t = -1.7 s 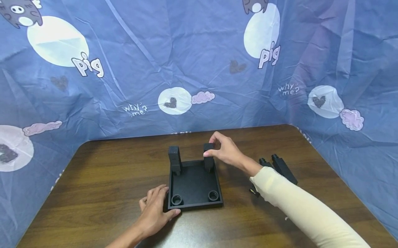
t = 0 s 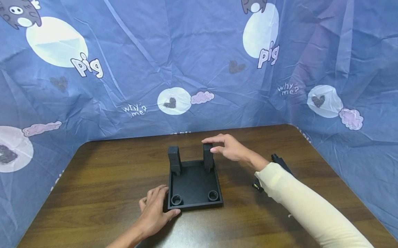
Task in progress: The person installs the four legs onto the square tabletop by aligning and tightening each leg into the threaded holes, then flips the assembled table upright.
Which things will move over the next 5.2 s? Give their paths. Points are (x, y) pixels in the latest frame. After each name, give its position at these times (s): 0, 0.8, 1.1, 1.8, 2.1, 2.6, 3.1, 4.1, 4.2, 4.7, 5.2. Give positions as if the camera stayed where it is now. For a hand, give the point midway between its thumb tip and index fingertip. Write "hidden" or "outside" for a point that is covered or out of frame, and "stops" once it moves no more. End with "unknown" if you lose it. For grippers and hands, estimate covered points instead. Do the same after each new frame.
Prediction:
black table leg: (272, 176) (272, 176) (272, 176) (272, 176) (272, 176) (272, 176) (272, 177) (268, 180) (266, 174) (259, 161) (250, 164)
right hand: (204, 144) (204, 145) (209, 144) (236, 156) (245, 161) (266, 170) (270, 178) (261, 175) (258, 170) (256, 150) (247, 154)

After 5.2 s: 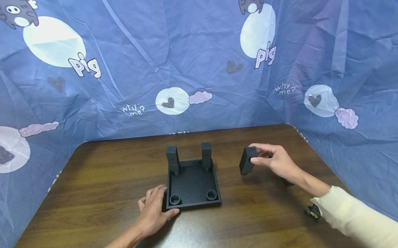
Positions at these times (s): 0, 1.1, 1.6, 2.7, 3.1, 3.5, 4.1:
black table leg: (248, 161) (216, 180) (214, 184) stops
right hand: (245, 153) (216, 168) (212, 173) (209, 175) (208, 176) (208, 176) (208, 173)

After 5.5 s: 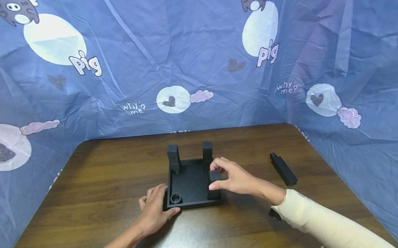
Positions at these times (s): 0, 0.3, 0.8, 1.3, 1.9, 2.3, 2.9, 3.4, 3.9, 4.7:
right hand: (207, 177) (207, 174) (208, 177) (209, 177) (207, 176) (208, 177) (208, 176) (224, 172) (250, 169) (284, 167)

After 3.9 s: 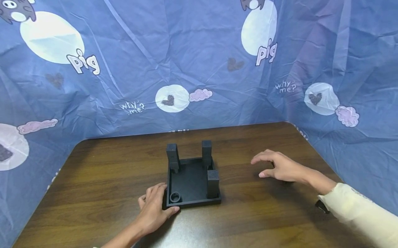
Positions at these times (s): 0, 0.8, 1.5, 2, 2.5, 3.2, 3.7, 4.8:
black table leg: (282, 168) (282, 168) (282, 168) (281, 168) (273, 163) (257, 147) (234, 148) (184, 168)
right hand: (249, 168) (282, 165) (284, 173) (281, 174) (265, 159) (256, 138) (233, 138) (183, 157)

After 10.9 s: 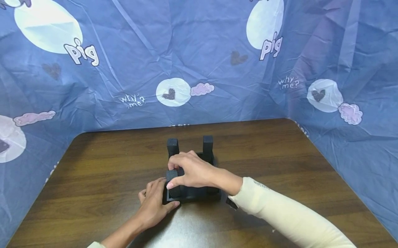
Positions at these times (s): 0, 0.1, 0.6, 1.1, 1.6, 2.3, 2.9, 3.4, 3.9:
left hand: (173, 187) (173, 187) (173, 186) (174, 186) (174, 187) (174, 188) (165, 190) (162, 175) (167, 177)
right hand: (169, 177) (168, 176) (168, 176) (166, 175) (168, 175) (168, 173) (191, 158) (213, 157) (222, 177)

